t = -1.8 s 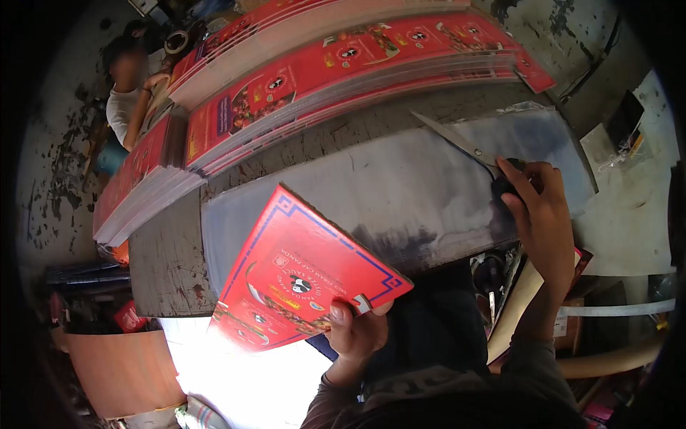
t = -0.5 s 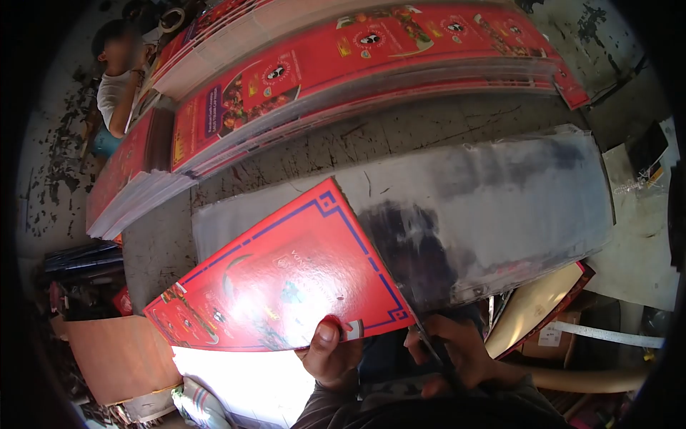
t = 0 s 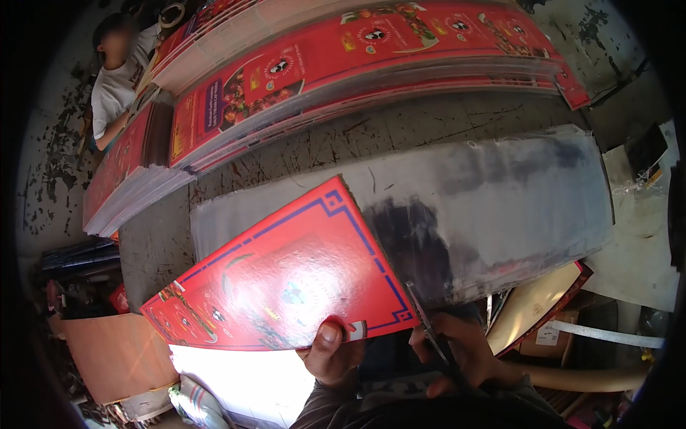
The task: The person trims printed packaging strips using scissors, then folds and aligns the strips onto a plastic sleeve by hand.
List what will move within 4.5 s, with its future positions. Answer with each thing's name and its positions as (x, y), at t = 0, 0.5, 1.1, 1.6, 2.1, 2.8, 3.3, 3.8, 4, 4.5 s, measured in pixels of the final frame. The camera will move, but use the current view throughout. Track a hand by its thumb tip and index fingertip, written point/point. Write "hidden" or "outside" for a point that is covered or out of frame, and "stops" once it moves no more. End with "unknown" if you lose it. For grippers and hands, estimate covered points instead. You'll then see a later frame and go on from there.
black-handled scissors: (433, 337) (430, 338) (437, 331) (448, 347) (444, 338) (464, 316) (462, 313) (462, 340) (465, 334) (473, 318)
right hand: (419, 401)/(413, 339) (411, 393)/(416, 335) (422, 396)/(416, 338) (420, 407)/(419, 345) (412, 397)/(428, 348) (433, 397)/(437, 335) (431, 389)/(441, 330) (462, 406)/(431, 345) (448, 404)/(436, 338) (432, 389)/(443, 328)

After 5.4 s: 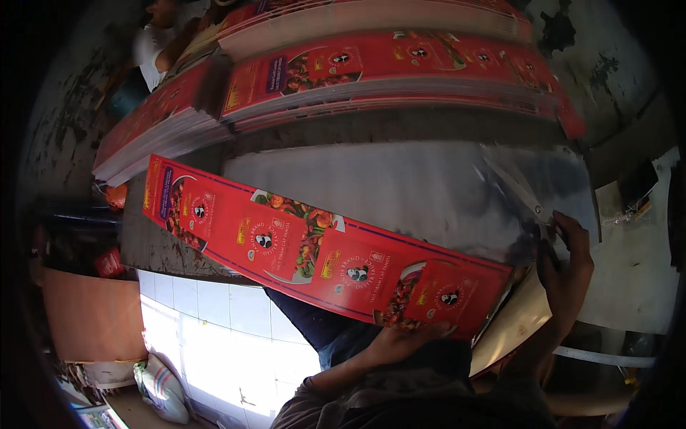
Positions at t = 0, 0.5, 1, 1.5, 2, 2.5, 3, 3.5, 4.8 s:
red printed packaging strip: (305, 252) (296, 256) (271, 273) (265, 200) (298, 199) (303, 188) (336, 186) (338, 184) (320, 163)
black-handled scissors: (538, 214) (519, 174) (519, 174) (519, 174) (526, 191) (514, 258) (455, 327) (454, 322) (559, 217)
left hand: (439, 334)/(445, 311) (442, 326)/(447, 307) (423, 337)/(431, 311) (271, 257)/(269, 234) (290, 257)/(295, 233) (294, 257)/(298, 234) (321, 261)/(315, 233) (319, 260)/(309, 231) (333, 288)/(324, 267)
right hand: (547, 253)/(564, 212) (501, 240)/(503, 205) (450, 310)/(435, 276) (486, 267)/(489, 229) (545, 218)/(545, 177) (496, 319)/(487, 254) (430, 378)/(434, 314) (427, 364)/(438, 310) (544, 270)/(569, 226)

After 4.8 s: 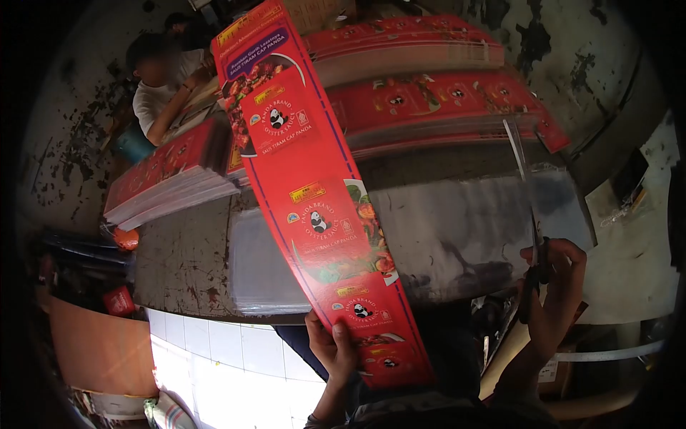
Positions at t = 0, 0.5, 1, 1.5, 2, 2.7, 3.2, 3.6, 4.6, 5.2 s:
red printed packaging strip: (316, 214) (354, 210) (411, 216) (360, 221) (324, 221) (318, 217) (304, 238) (300, 251) (334, 244) (350, 227)
black-handled scissors: (535, 236) (494, 210) stops
left hand: (335, 323)/(327, 305) (361, 339)/(349, 319) (394, 351)/(373, 338) (376, 348)/(358, 332) (350, 332)/(348, 310) (348, 323)/(349, 304) (303, 301)/(299, 281) (292, 299)/(282, 274) (440, 352)/(319, 272) (404, 334)/(342, 281)
right hand: (527, 287)/(548, 242) (463, 266)/(481, 184) (461, 164)/(482, 106) (417, 291)/(437, 232) (404, 360)/(428, 301) (395, 373)/(425, 312) (418, 361)/(419, 304) (443, 348)/(441, 320) (482, 294)/(458, 295) (491, 299)/(472, 290)

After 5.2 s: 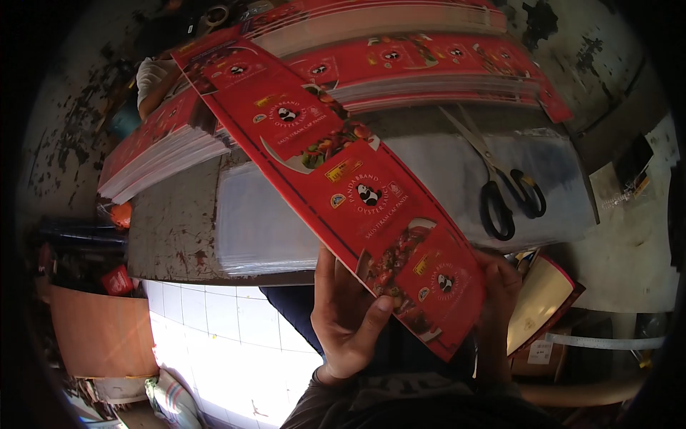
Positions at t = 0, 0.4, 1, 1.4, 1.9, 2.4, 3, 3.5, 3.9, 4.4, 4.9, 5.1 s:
red printed packaging strip: (338, 177) (331, 174) (379, 190) (359, 207) (400, 186) (409, 179) (402, 189) (384, 177) (445, 135) (257, 212) (214, 286) (201, 295)
black-handled scissors: (493, 167) (493, 167) (493, 167) (493, 167) (493, 167) (493, 167) (493, 167) (493, 167) (493, 167) (493, 167) (499, 176) (514, 178)
left hand: (393, 294)/(326, 232) (371, 296)/(367, 293) (351, 320)/(350, 326) (251, 204)/(224, 173) (346, 232)/(325, 188) (335, 246)/(289, 195) (347, 237)/(329, 201) (349, 254)/(351, 242) (403, 315)/(404, 313) (285, 332)/(287, 275) (207, 308)/(205, 293) (182, 309)/(185, 299)
right hand: (489, 265)/(470, 254) (479, 297)/(478, 279) (427, 319)/(430, 289) (422, 343)/(423, 311) (431, 323)/(438, 289) (446, 322)/(448, 283) (444, 319)/(448, 285) (438, 317)/(449, 290) (470, 292)/(473, 263) (413, 342)/(415, 309) (491, 235)/(520, 169) (514, 231)/(530, 166)

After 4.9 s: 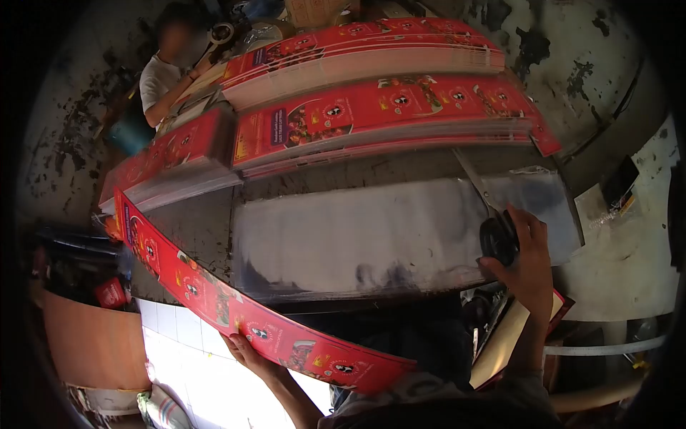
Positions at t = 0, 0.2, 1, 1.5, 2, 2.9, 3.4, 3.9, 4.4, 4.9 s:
red printed packaging strip: (230, 311) (217, 319) (184, 350) (193, 346) (205, 317) (234, 254) (233, 254) (237, 253) (248, 250) (357, 139)
black-handled scissors: (493, 212) (506, 214) (192, 232) (207, 227) stops
left hand: (227, 333)/(220, 318) (200, 333)/(199, 322) (192, 357)/(191, 350) (189, 350)/(187, 348) (184, 310)/(182, 273) (200, 277)/(201, 270) (202, 280)/(202, 277) (207, 276)/(197, 271) (248, 285)/(218, 277) (335, 244)/(300, 198)
right hand: (486, 264)/(512, 208) (505, 261)/(520, 207) (195, 245)/(199, 225) (476, 165)/(472, 164) (376, 292)/(364, 223) (397, 325)/(403, 259) (520, 225)/(543, 199) (518, 214)/(529, 187) (510, 210)/(527, 166) (422, 147)/(442, 139)

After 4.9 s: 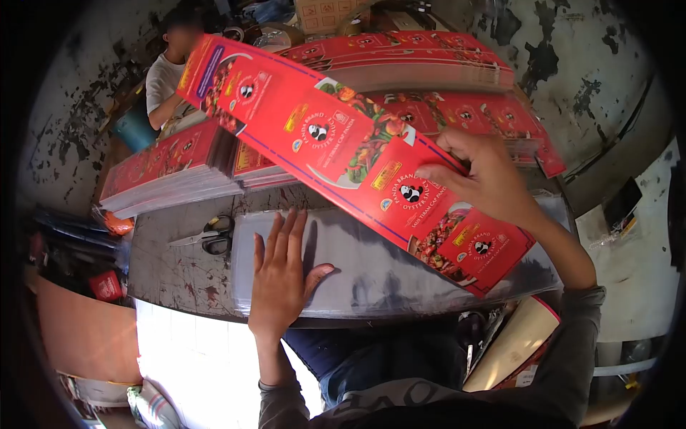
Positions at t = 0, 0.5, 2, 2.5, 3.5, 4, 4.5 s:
red printed packaging strip: (359, 161) (352, 176) (397, 191) (399, 191) (399, 199) (396, 230) (405, 233)
left hand: (332, 264)/(299, 216) (310, 264)/(309, 241) (241, 227)/(238, 227) (235, 228)/(231, 220) (229, 229)/(222, 217) (229, 228)/(223, 215) (258, 231)/(247, 207)
right hand: (426, 172)/(446, 164) (388, 161)/(403, 139) (493, 174)/(507, 166) (495, 174)/(511, 162) (494, 177)/(508, 164) (486, 198)/(498, 182) (528, 217)/(527, 181)

